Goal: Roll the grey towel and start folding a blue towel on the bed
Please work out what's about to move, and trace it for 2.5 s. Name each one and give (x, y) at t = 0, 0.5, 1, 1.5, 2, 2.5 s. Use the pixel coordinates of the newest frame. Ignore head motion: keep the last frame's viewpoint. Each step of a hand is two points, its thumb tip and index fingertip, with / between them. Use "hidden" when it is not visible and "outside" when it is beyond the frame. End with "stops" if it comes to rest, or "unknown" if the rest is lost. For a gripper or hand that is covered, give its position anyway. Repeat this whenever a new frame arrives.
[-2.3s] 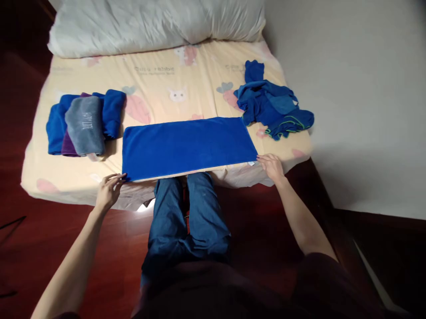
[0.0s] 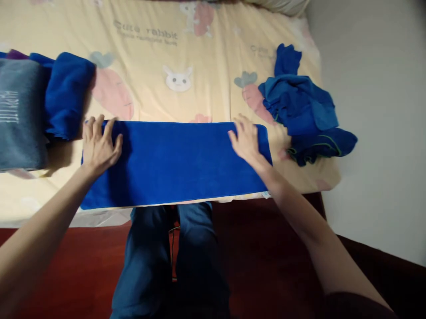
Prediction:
blue towel with white tag: (180, 163) (181, 163) (185, 166) (187, 173) stops
left hand: (122, 135)/(110, 118) (115, 137)/(97, 121) (107, 191)/(96, 171) (169, 261)/(171, 240) (168, 261)/(170, 241) (170, 259)/(173, 240)
right hand: (234, 132)/(236, 120) (250, 131)/(256, 119) (263, 168)/(269, 155) (193, 256)/(190, 239) (198, 232)/(193, 220) (195, 206)/(194, 202)

